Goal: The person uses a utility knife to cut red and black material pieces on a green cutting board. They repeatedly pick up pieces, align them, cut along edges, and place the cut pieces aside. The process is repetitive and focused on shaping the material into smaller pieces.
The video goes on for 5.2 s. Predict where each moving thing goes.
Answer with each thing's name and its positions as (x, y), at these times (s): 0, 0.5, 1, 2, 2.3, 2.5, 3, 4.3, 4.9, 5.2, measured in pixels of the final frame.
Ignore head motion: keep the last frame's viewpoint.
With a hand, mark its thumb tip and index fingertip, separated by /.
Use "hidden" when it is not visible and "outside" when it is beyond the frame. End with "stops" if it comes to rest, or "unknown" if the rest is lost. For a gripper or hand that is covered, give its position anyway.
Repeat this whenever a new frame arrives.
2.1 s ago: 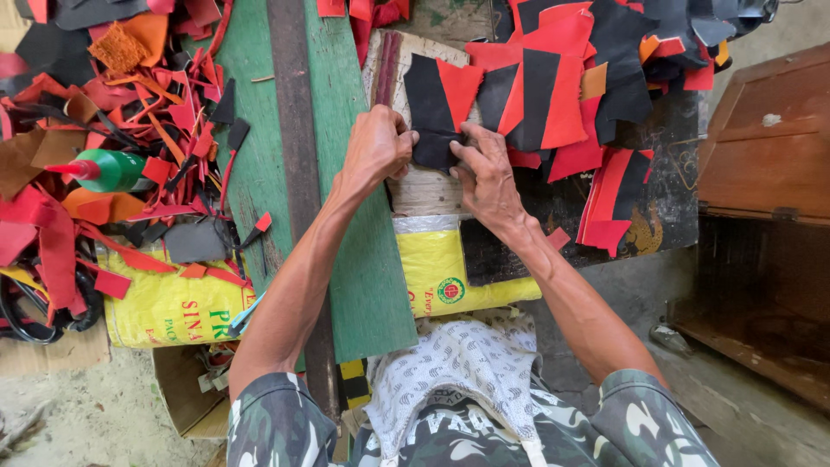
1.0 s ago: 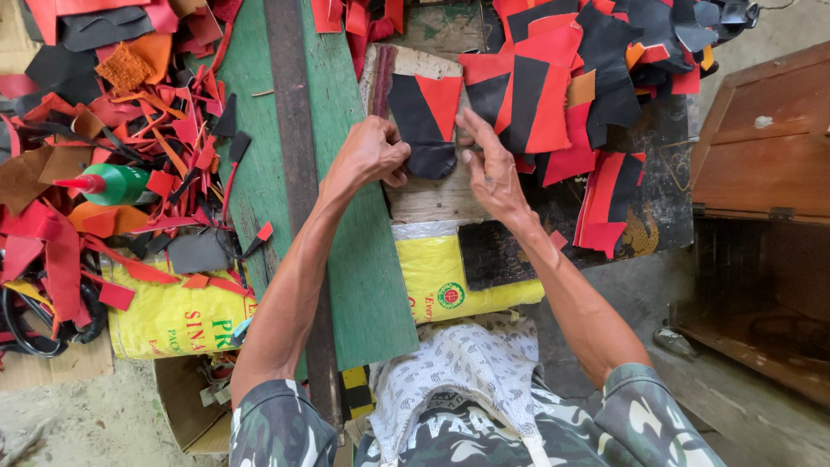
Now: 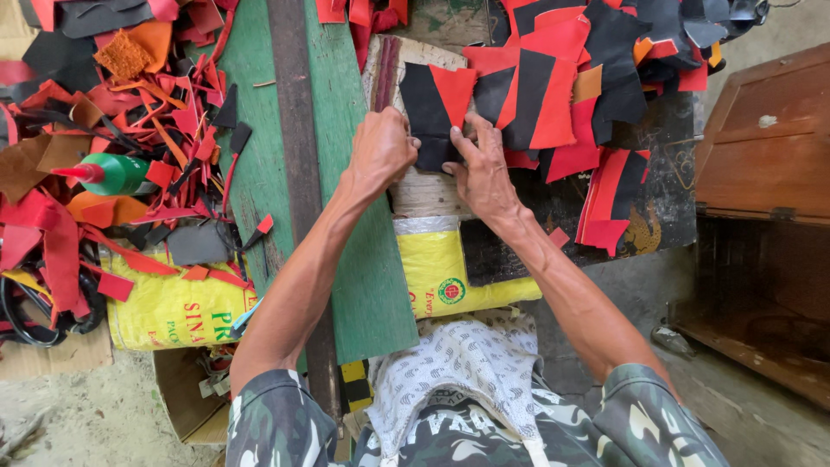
red and black leather piece: (434, 113) (434, 114) (450, 105) (435, 134) (436, 133) (433, 123) (434, 122) (435, 120) (429, 133) (431, 138)
left hand: (415, 138)/(404, 140) (404, 145)/(393, 141) (434, 147)/(424, 135) (417, 84)/(407, 64) (416, 135)/(398, 114) (404, 121)/(398, 108) (408, 119)/(395, 107) (407, 136)/(395, 125) (402, 100)/(426, 90) (407, 106)/(430, 96)
right hand: (451, 167)/(453, 131) (454, 173)/(452, 131) (456, 166)/(459, 126) (475, 182)/(469, 149) (470, 179)/(464, 145) (470, 175)/(466, 140) (473, 174)/(469, 138) (454, 179)/(454, 151) (487, 159)/(501, 124) (479, 162)/(489, 130)

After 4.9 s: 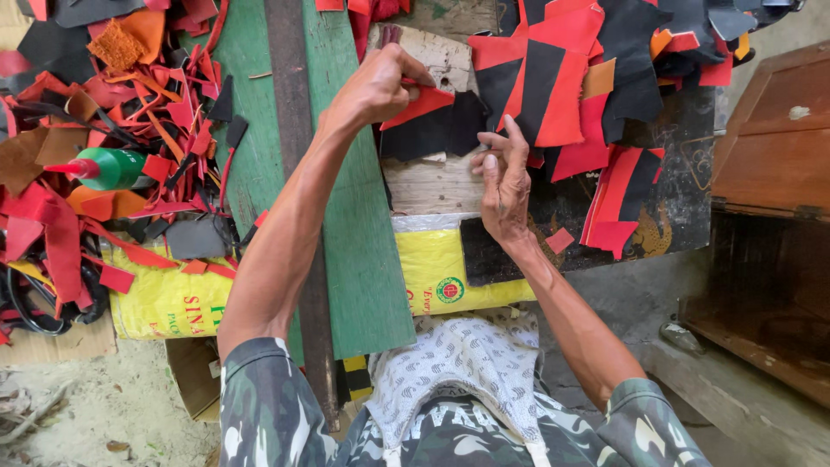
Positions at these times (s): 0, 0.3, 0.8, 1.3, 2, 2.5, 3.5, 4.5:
left hand: (405, 90)/(430, 80) (410, 96)/(434, 85) (427, 162)/(419, 164) (401, 108)/(403, 75) (390, 105)/(387, 95) (379, 113)/(375, 79) (411, 124)/(392, 118) (411, 118)/(402, 106)
right hand: (491, 154)/(507, 117) (482, 156)/(494, 124) (476, 158)/(479, 134) (475, 162)/(470, 134) (468, 171)/(454, 149) (469, 171)/(453, 147) (464, 173)/(464, 142) (474, 168)/(476, 130)

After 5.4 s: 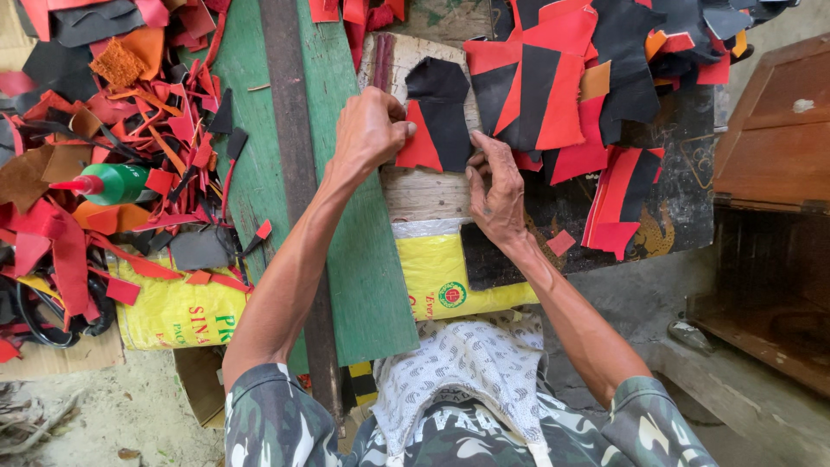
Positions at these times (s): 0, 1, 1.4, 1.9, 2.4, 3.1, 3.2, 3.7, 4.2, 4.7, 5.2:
red and black leather piece: (436, 114) (406, 137) (429, 119) (429, 114) stops
left hand: (407, 129)/(400, 119) (401, 109)/(417, 88) (412, 66)/(427, 57) (404, 72)/(406, 55) (404, 85)/(405, 68) (402, 88)/(406, 60) (399, 87)/(404, 60) (402, 91)/(404, 62) (406, 95)/(406, 63) (403, 90)/(404, 68) (402, 93)/(404, 73)
right hand: (474, 172)/(474, 134) (478, 166)/(485, 128) (469, 171)/(462, 153) (458, 178)/(456, 168) (456, 180)/(453, 159) (458, 181)/(454, 165) (460, 179)/(453, 165) (465, 176)/(460, 166) stops

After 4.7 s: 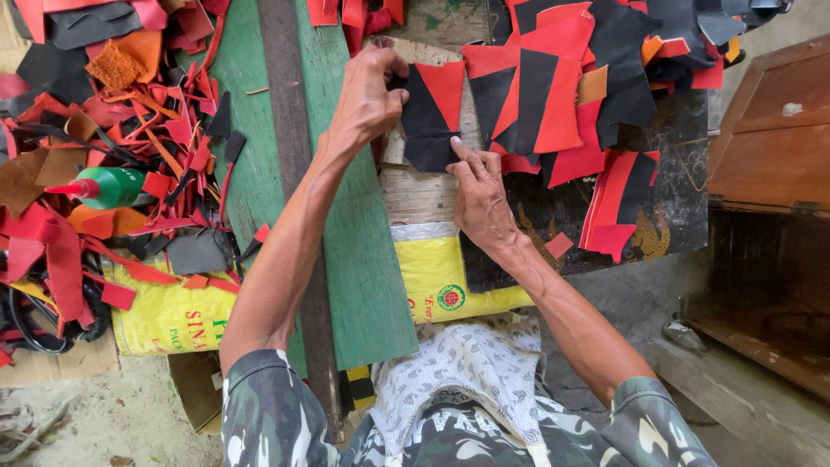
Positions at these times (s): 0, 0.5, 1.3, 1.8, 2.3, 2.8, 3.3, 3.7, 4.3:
red and black leather piece: (432, 115) (432, 115) (428, 114) (429, 113) (429, 110) (434, 103) (433, 97) (435, 94) (431, 121)
long dark metal ruler: (296, 184) (296, 184) (296, 184) (296, 184) (296, 184) (296, 184) (296, 184) (309, 197) (312, 215)
light blue utility knife: (304, 270) (304, 270) (304, 270) (304, 270) (304, 270) (272, 310) (270, 322) (285, 391) (293, 333)
left hand: (401, 94)/(401, 72) (400, 96)/(402, 77) (379, 71)/(384, 54) (380, 94)/(396, 71) (308, 222)/(296, 197) (306, 272)/(300, 265) (289, 305)/(276, 292) (344, 313)/(299, 302) (320, 310)/(316, 301)
right hand: (466, 184)/(454, 171) (465, 180)/(452, 171) (464, 180)/(452, 167) (452, 162)/(445, 145) (465, 148)/(447, 137) (447, 163)/(451, 123) (433, 157)/(454, 120) (434, 151)/(458, 101) (435, 137)/(448, 96)

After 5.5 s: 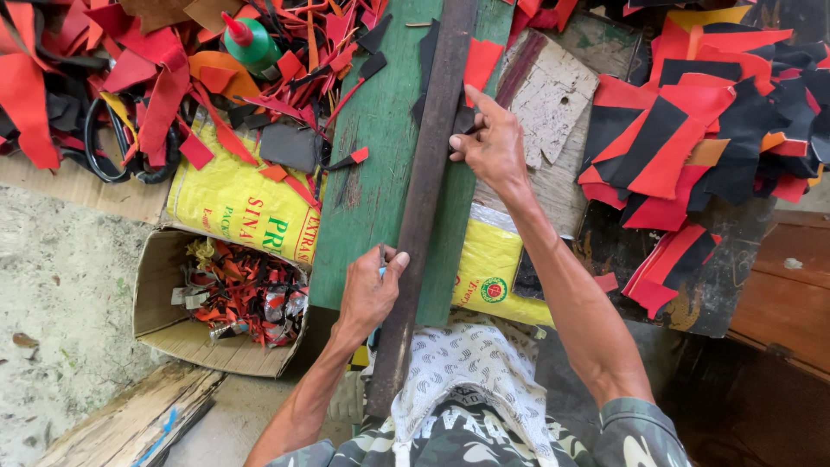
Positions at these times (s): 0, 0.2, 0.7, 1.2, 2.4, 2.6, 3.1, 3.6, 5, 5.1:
light blue utility knife: (383, 271) (381, 268) (380, 273) (385, 267) (390, 250) (389, 251) (388, 255) (388, 258) (389, 240) (388, 240)
left hand: (404, 254)/(395, 262) (403, 252)/(394, 259) (396, 260)/(385, 269) (404, 254)/(393, 262) (410, 242)/(398, 253) (411, 246)/(396, 260) (410, 246)/(394, 256) (407, 246)/(387, 262) (409, 242)/(392, 226) (409, 242)/(391, 225)
right hand: (455, 140)/(468, 87) (453, 142)/(467, 87) (478, 137)/(473, 99) (457, 143)/(455, 51) (452, 151)/(450, 49) (453, 153)/(452, 52) (453, 154)/(453, 51) (429, 148)/(454, 54) (427, 147)/(447, 46) (427, 147)/(447, 45)

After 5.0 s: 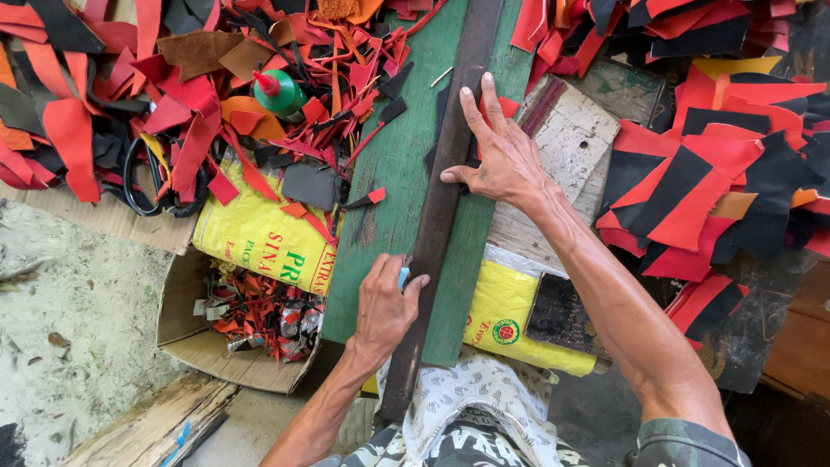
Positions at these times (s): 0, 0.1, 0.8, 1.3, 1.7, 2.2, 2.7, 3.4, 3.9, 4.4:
light blue utility knife: (403, 276) (403, 277) (408, 276) (311, 249) (287, 245) (295, 228) (431, 127) (440, 112) (441, 108) (436, 137)
left hand: (423, 278)/(407, 261) (424, 279)/(407, 260) (426, 278)/(410, 258) (310, 225)/(325, 234) (297, 211)/(306, 234) (301, 230)/(308, 231) (436, 119)/(442, 107) (442, 98)/(447, 97) (439, 98)/(442, 112) (433, 137)/(436, 136)

